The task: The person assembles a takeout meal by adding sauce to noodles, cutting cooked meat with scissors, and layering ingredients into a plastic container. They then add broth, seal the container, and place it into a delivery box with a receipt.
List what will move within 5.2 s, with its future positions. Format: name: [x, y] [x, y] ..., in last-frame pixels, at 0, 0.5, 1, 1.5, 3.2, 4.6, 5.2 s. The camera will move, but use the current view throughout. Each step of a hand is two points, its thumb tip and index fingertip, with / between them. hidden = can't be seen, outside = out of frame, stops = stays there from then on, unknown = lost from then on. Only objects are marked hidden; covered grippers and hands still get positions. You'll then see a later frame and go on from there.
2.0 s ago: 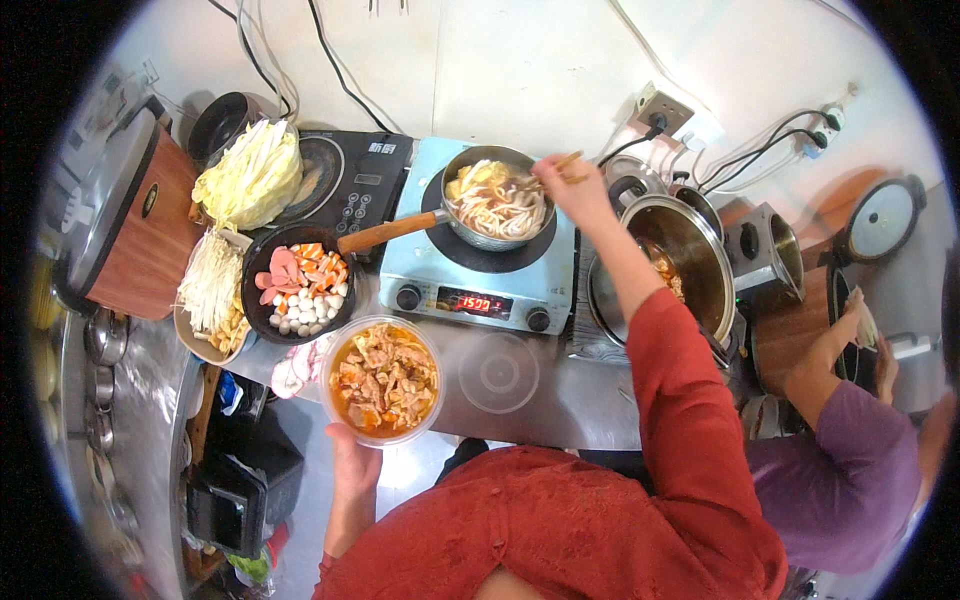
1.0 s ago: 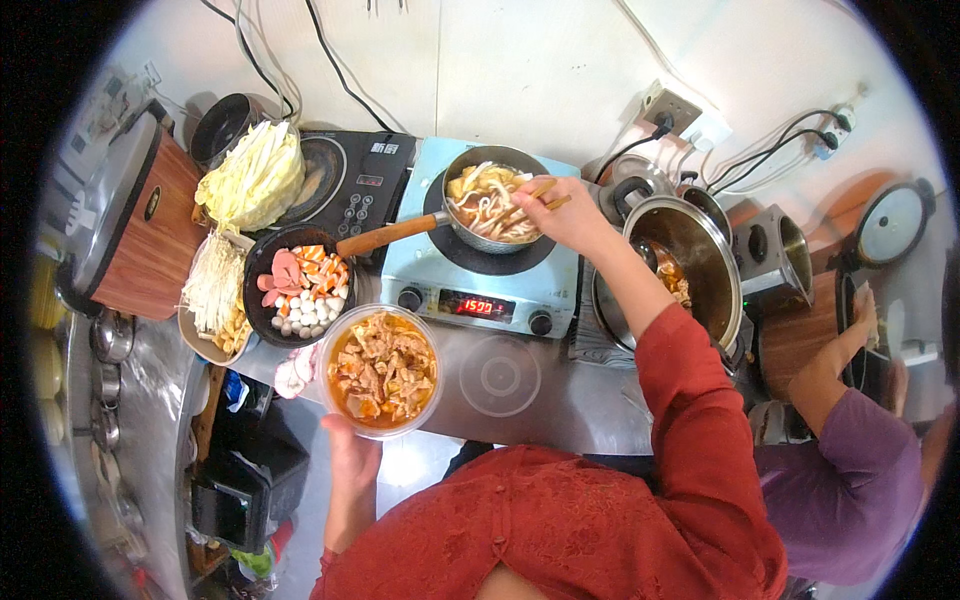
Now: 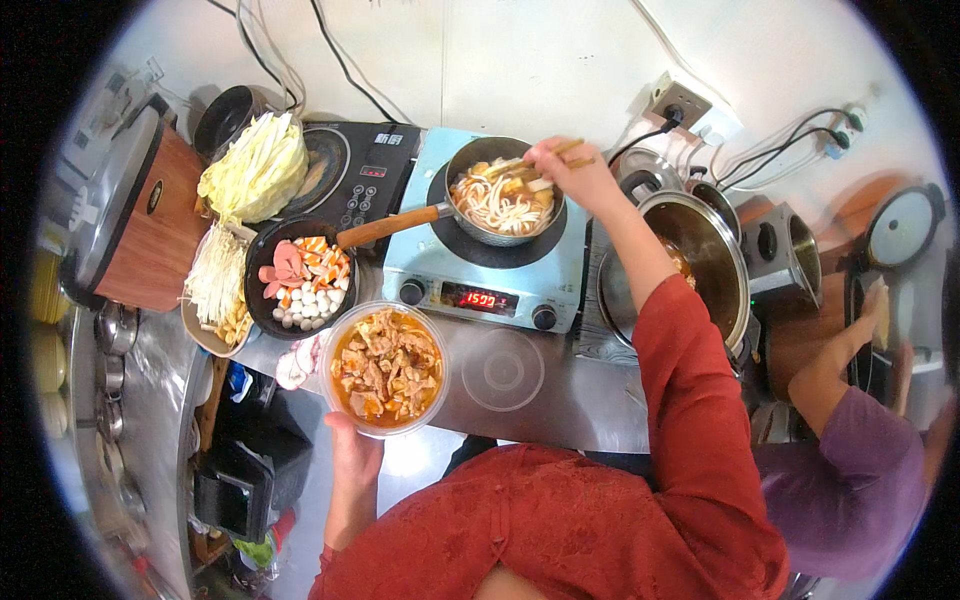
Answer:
round plastic container of meat and broth: [386, 369] [395, 363] [404, 357] [470, 377] [566, 404] [624, 412] [659, 405]
pair of wooden chopsticks: [537, 165] [538, 176] [521, 189] [508, 231] stops
small dark spoon: hidden hidden hidden hidden [718, 365] [707, 369] [722, 389]
right hand: [531, 151]/[530, 163] [535, 157]/[532, 166] [525, 208]/[519, 198] [574, 399]/[572, 385] [738, 370]/[733, 372] [727, 371]/[722, 371] [752, 401]/[746, 396]

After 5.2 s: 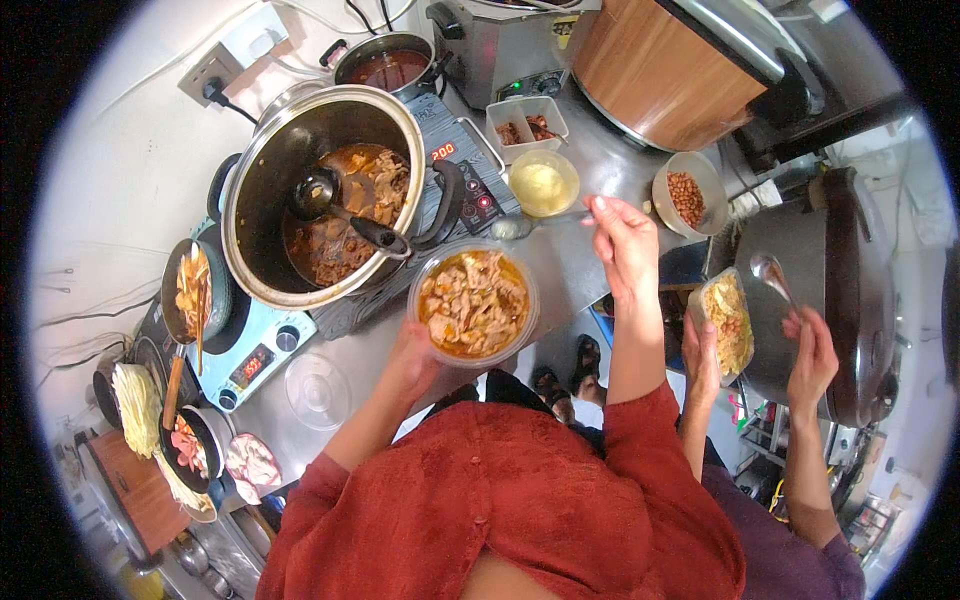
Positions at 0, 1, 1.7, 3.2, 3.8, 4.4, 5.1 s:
round plastic container of meat and broth: [474, 303] [493, 291] [514, 250] [493, 244] [502, 222] [510, 191] [506, 217]
small dark spoon: [540, 220] [574, 182] stops
small silver condiment spoon: [546, 130] [546, 130] [555, 124] [513, 133] [533, 116] [545, 142] [521, 129]
left hand: [417, 318]/[440, 290] [442, 310]/[458, 278] [467, 284]/[476, 255] [449, 280]/[454, 255] [458, 254]/[462, 232] [464, 216]/[467, 193] [462, 246]/[463, 227]
right hand: [594, 201]/[584, 200] [559, 180]/[579, 146] [579, 110]/[570, 119] [525, 132]/[524, 131] [564, 95]/[554, 105] [587, 129]/[574, 135] [539, 140]/[536, 126]

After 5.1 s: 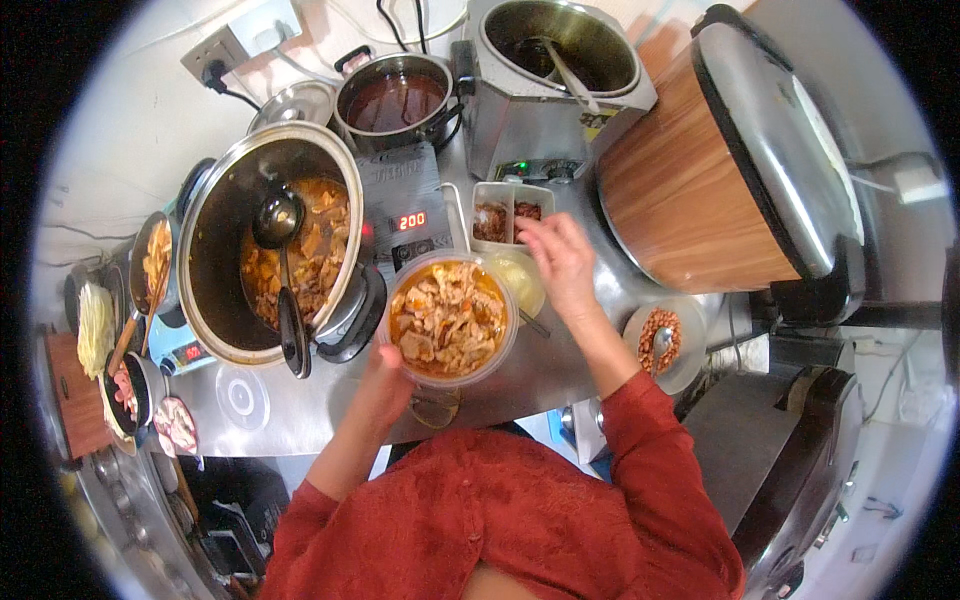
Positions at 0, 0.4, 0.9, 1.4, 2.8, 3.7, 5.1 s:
round plastic container of meat and broth: [449, 318] [467, 356] [430, 305] [347, 159] [369, 135] [342, 137] [378, 139]
long steel ladle: [567, 75] [567, 75] [593, 41] [618, 20] outside [588, 54] [574, 42]
left hand: [383, 349]/[410, 304] [393, 381]/[433, 320] [266, 358]/[372, 254] [224, 208]/[320, 149] [254, 168]/[340, 126] [231, 177]/[318, 133] [274, 165]/[345, 133]
right hand: [520, 240]/[524, 221] [566, 142]/[590, 92] [604, 36]/[606, 36] [677, 10]/[654, 17] [763, 345]/[771, 289] [600, 50]/[598, 47] [799, 91]/[749, 84]

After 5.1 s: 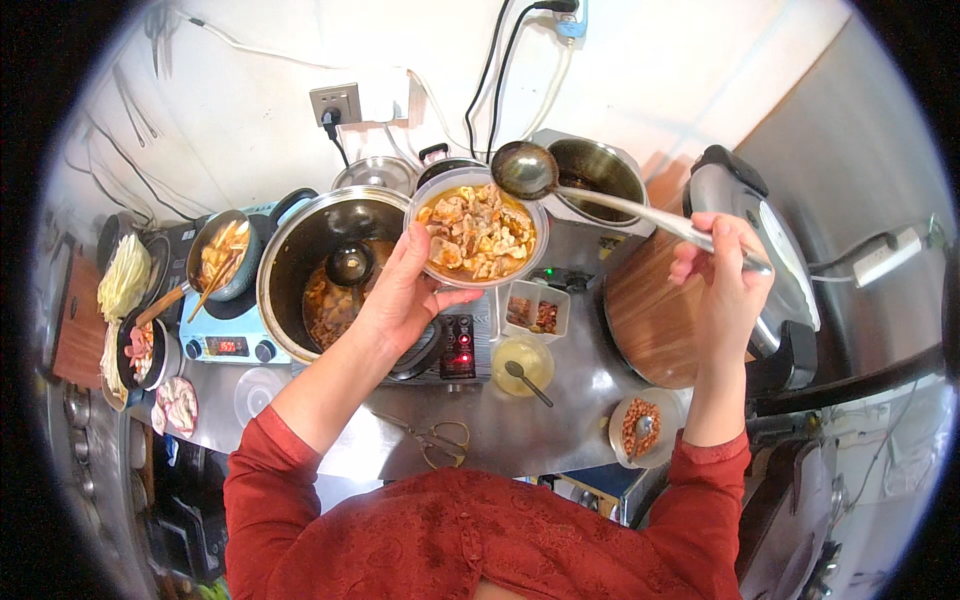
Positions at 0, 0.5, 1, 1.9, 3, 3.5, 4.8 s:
round plastic container of meat and broth: [477, 228] [427, 230] [223, 333] [350, 443] [350, 429] [345, 421] [311, 409]
clear round plastic lid: [258, 394] [258, 394] [258, 394] [258, 394] [327, 427] [336, 421] [301, 410]
long steel ladle: [607, 202] [604, 199] [600, 221] stops
left hand: [414, 220]/[448, 216] [342, 229]/[399, 218] [167, 374]/[193, 341] [302, 439]/[317, 429] [309, 424]/[313, 409] [313, 411]/[306, 396] [349, 433]/[345, 390]
right hand: [724, 220]/[697, 220] [613, 221]/[613, 211] [564, 287]/[579, 297] [613, 297]/[615, 294] [397, 414]/[399, 406] [376, 423]/[381, 403] [441, 456]/[439, 451]

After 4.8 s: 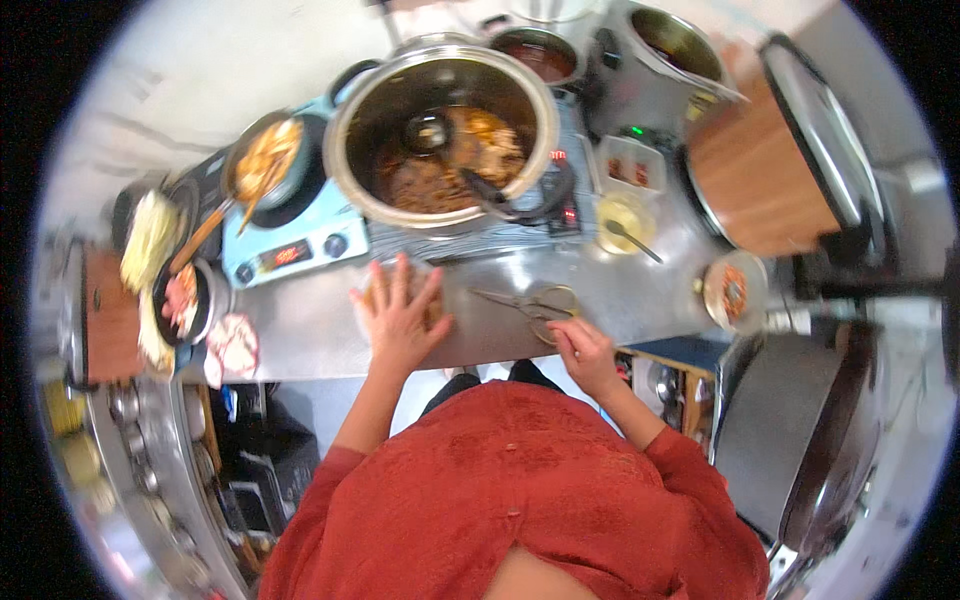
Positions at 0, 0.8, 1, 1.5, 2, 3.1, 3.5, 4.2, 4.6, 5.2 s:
round plastic container of meat and broth: [399, 301] [395, 404] [424, 471] outside outside [484, 583] [505, 576] [505, 565] [507, 575] hidden
clear round plastic lid: [399, 298] [386, 411] [418, 485] outside outside [485, 588] [507, 582] [506, 571] [508, 581] hidden
orange taped foam box lid: hidden [516, 594] [516, 594] [516, 594] [516, 594] [519, 593] outside outside outside [517, 563]
left hand: [445, 321]/[438, 273] [364, 446]/[370, 408] [400, 511]/[397, 477] outside outside outside outside outside outside [539, 571]/[537, 572]
right hand: [556, 328]/[553, 323] [405, 372]/[399, 363] [369, 452]/[380, 450] outside outside [470, 593]/[470, 583] [489, 583]/[492, 575] [502, 565]/[496, 560] [519, 576]/[498, 580] [511, 576]/[493, 580]

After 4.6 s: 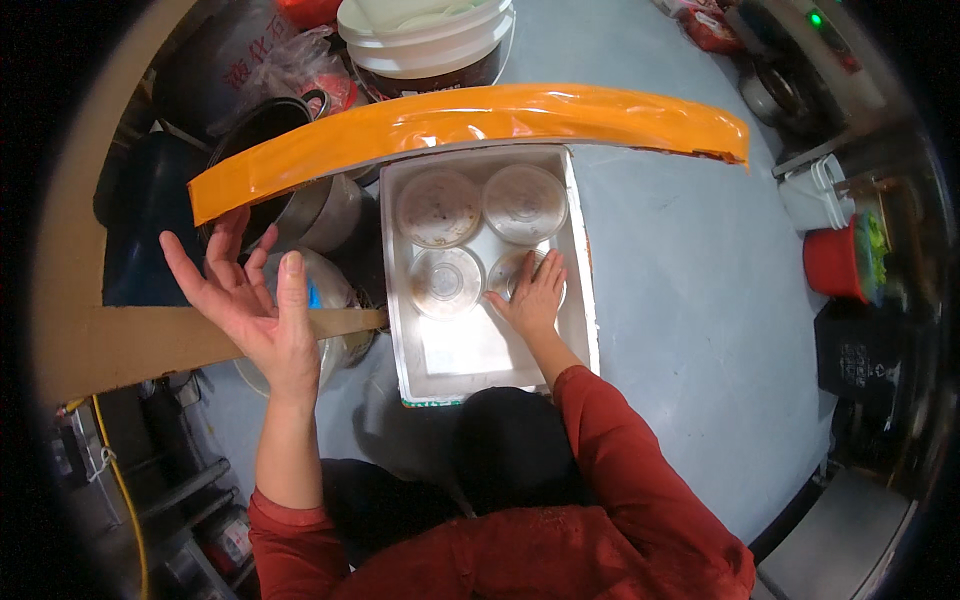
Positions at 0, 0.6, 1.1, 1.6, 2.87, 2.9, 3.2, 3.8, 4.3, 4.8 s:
orange taped foam box lid: [468, 123] [480, 274] [476, 270] [480, 263] [483, 256] [483, 256] [483, 256] [483, 256] [483, 256] hidden
lidded plastic container of brown food: [439, 208] hidden hidden hidden [419, 503] [419, 524] outside hidden hidden hidden
lidded plastic container of white rice: [446, 280] hidden hidden hidden [646, 415] [652, 428] [717, 521] hidden hidden hidden
left hand: [290, 248]/[167, 231] [441, 314]/[438, 299] [441, 332]/[438, 320] [410, 337]/[412, 328] [388, 436]/[410, 428] [387, 453]/[412, 442] [381, 553]/[422, 518] unknown
right hand: [490, 289]/[537, 251] [509, 277]/[548, 244] [504, 290]/[531, 260] [514, 289]/[534, 265] [645, 416]/[642, 395] [651, 431]/[647, 411] [700, 515]/[691, 495] [919, 401]/[899, 371] unknown

